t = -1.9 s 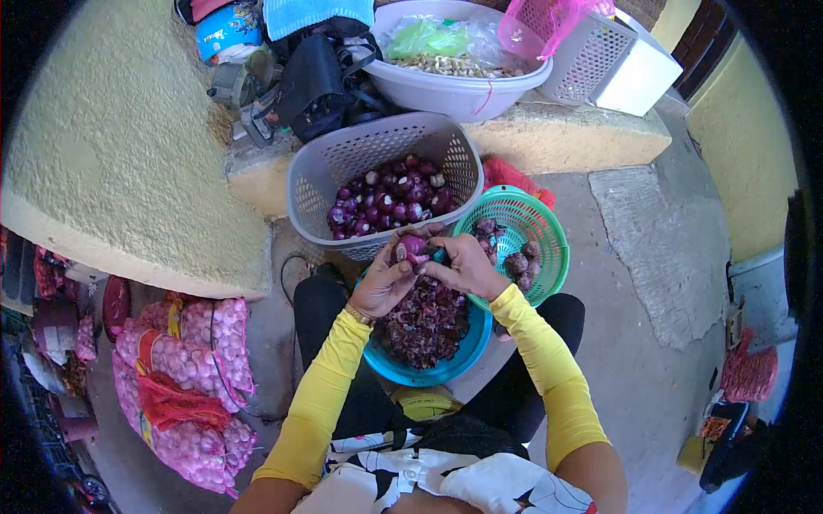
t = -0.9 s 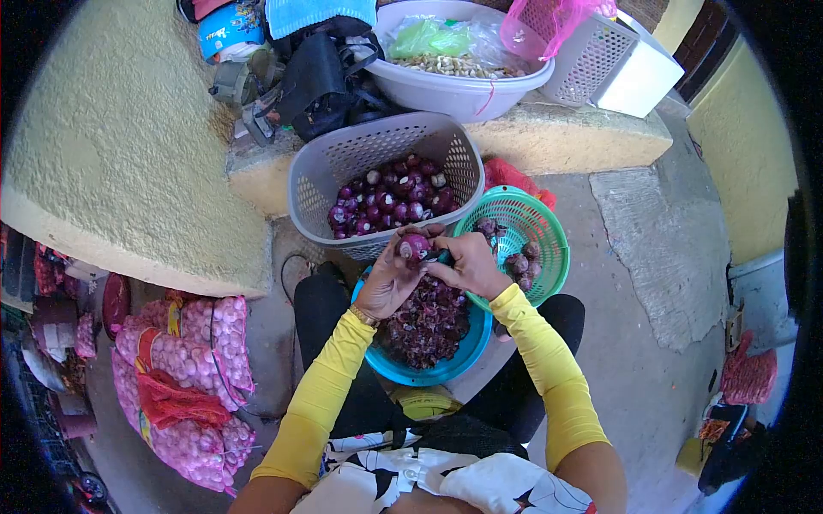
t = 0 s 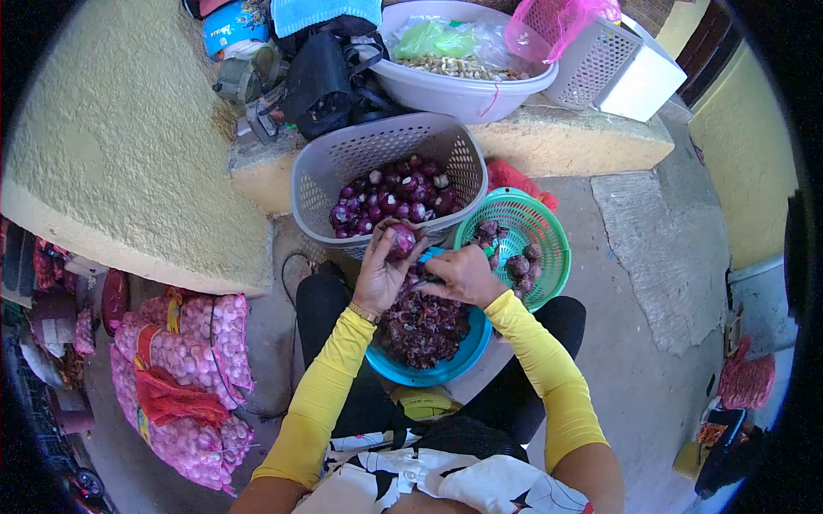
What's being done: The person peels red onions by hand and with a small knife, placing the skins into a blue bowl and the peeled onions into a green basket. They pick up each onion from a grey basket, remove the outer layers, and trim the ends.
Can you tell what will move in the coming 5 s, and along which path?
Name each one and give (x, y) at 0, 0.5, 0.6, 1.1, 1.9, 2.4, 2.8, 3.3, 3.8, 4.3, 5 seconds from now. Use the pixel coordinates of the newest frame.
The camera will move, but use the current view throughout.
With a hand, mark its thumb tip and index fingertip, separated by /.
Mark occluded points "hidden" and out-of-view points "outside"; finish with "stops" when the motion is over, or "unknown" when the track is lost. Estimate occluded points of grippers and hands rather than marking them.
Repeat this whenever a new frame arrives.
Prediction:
small green-handled knife: (423, 267) (424, 272) (425, 275) (433, 277) (440, 244) (442, 249) (439, 251) (440, 245) (439, 247) (440, 243) (439, 252)
left hand: (387, 232)/(398, 218) (366, 227)/(385, 212) (368, 227)/(385, 212) (368, 226)/(384, 210) (397, 234)/(414, 220) (402, 239)/(415, 224) (397, 231)/(412, 221) (404, 242)/(413, 225) (389, 231)/(405, 219) (401, 238)/(412, 223) (389, 229)/(401, 218)
right hand: (418, 292)/(437, 272) (421, 314)/(437, 279) (424, 303)/(433, 278) (424, 298)/(439, 276) (427, 258)/(437, 241) (426, 257)/(428, 248) (424, 263)/(433, 248) (428, 254)/(434, 249) (424, 259)/(433, 245) (427, 251)/(438, 244) (425, 266)/(435, 254)

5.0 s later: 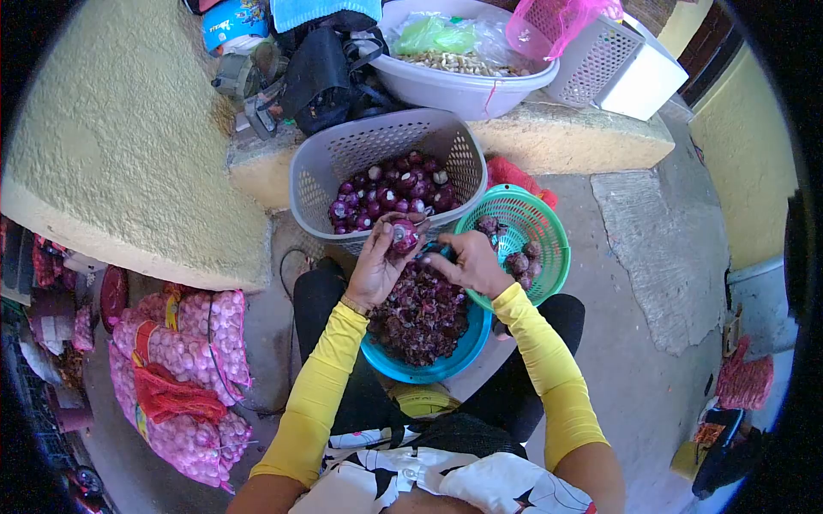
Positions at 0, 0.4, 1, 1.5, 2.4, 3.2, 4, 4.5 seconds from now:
left hand: (388, 225)/(400, 214) (403, 235)/(411, 218) (396, 227)/(401, 214) (402, 238)/(403, 219) (404, 238)/(403, 219) (407, 240)/(407, 222) (394, 229)/(402, 216) (404, 235)/(407, 217)

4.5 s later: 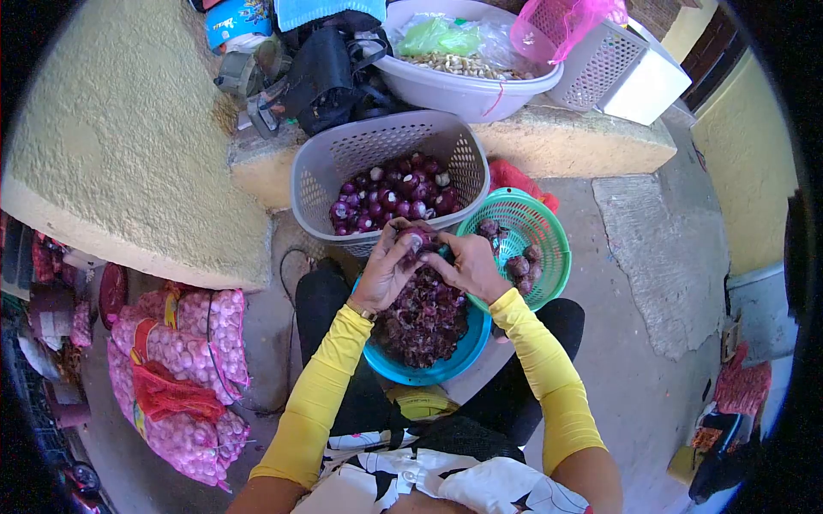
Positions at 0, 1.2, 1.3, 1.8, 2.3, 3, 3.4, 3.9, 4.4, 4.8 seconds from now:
red onion: (413, 243) (399, 236) (398, 235) (397, 238) (416, 244) (411, 237) (421, 218) (424, 221) stops
small green-handled knife: (441, 248) (434, 290) (431, 293) (438, 270) (442, 249) (442, 245) (448, 223) (449, 224) (451, 227) (448, 234)
left hand: (406, 238)/(410, 221) (382, 223)/(401, 212) (387, 228)/(402, 212) (372, 223)/(403, 216) (398, 235)/(417, 222) (393, 231)/(411, 218) (406, 211)/(418, 195) (414, 219)/(425, 201) (423, 226)/(428, 202) (422, 232)/(421, 207)
right hand: (425, 258)/(438, 246) (427, 303)/(436, 286) (428, 308)/(434, 289) (424, 295)/(435, 270) (424, 266)/(443, 246) (422, 261)/(436, 238) (429, 245)/(441, 216) (429, 245)/(444, 218) (432, 247)/(450, 225) (431, 248)/(439, 226)

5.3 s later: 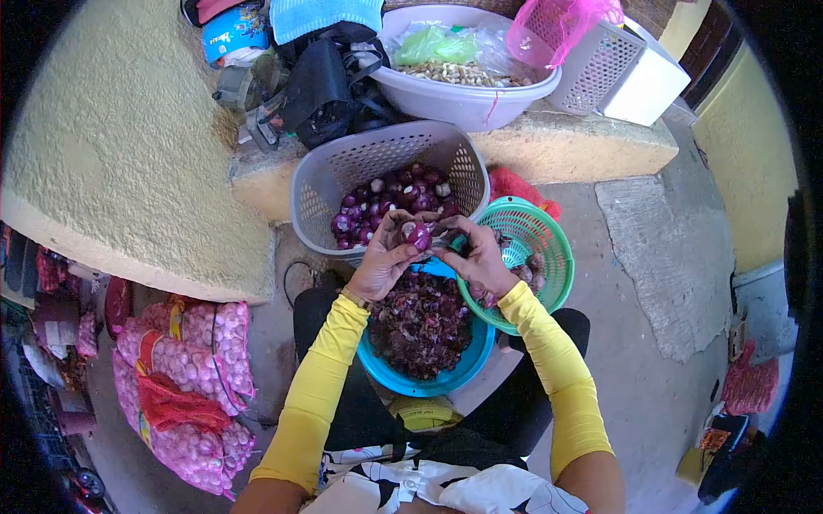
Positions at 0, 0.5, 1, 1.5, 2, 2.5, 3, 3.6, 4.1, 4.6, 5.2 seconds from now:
small green-handled knife: (454, 243) (456, 244) (457, 249) (462, 235) (462, 235) (463, 238) (463, 223) (431, 234) stops
right hand: (434, 252)/(439, 230) (435, 260)/(438, 243) (438, 265)/(436, 253) (437, 249)/(444, 228) (435, 247)/(435, 223) (438, 247)/(443, 235) (458, 222)/(450, 223) (440, 243)/(428, 246) (432, 251)/(422, 241) (432, 250)/(423, 235) (436, 251)/(426, 232)

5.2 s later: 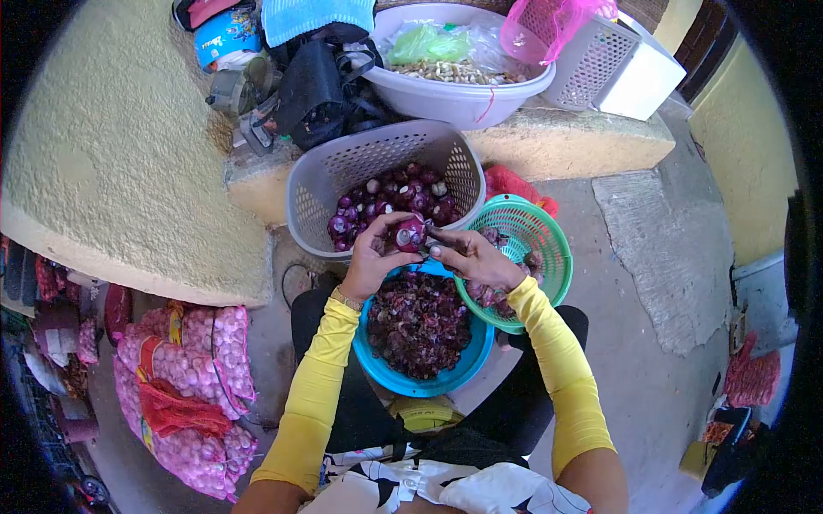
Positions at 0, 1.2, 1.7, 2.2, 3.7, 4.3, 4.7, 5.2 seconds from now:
small green-handled knife: (432, 236) (436, 224) (436, 223) (432, 222) (453, 240) (445, 242) (449, 238) (482, 232)
left hand: (419, 259)/(412, 217) (412, 250)/(414, 217) (417, 243)/(419, 221) (403, 233)/(416, 219) (420, 245)/(418, 233) (422, 244)/(416, 233) (426, 250)/(420, 237) (403, 245)/(405, 214)
right hand: (431, 252)/(422, 233) (437, 254)/(424, 220) (434, 247)/(424, 220) (428, 248)/(418, 229) (436, 258)/(441, 238) (432, 262)/(440, 235) (437, 252)/(445, 235) (459, 248)/(455, 229)

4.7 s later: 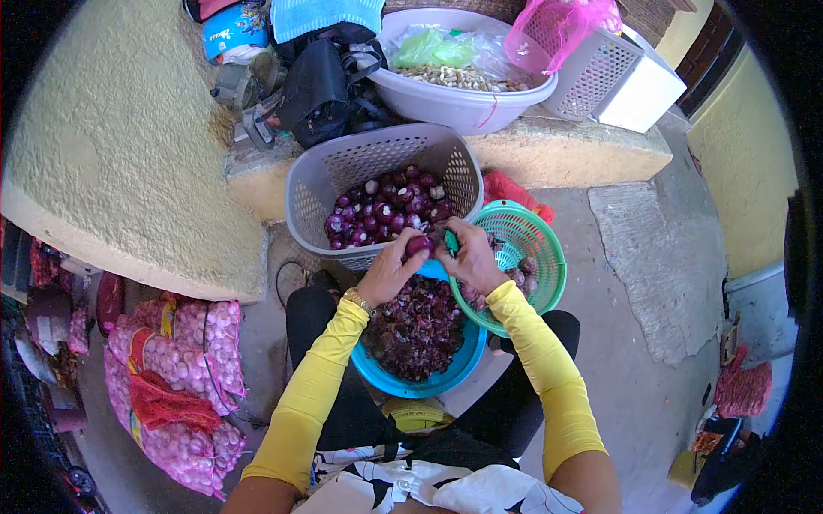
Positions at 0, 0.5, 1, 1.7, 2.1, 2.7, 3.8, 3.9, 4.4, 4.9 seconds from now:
red onion: (418, 247) (401, 229) (396, 229) (390, 229) (387, 234) (408, 248) (413, 254) (413, 254) (411, 250) (412, 246)
small green-handled knife: (447, 239) (481, 234) (468, 227) (454, 226) (454, 226) (434, 246) stops
left hand: (424, 250)/(419, 238) (403, 244)/(406, 214) (389, 239)/(390, 207) (368, 225)/(397, 205) (371, 213)/(402, 221) (396, 220)/(421, 234) (404, 224)/(423, 245) (406, 223)/(426, 245) (400, 223)/(421, 240) (394, 222)/(420, 235)
right hand: (435, 253)/(444, 236) (458, 249)/(455, 231) (459, 236)/(470, 206) (446, 240)/(446, 227) (444, 238)/(445, 221) (417, 276)/(432, 245) (417, 271)/(448, 246) (415, 271)/(449, 244) (412, 270)/(442, 248) (413, 268)/(433, 242)

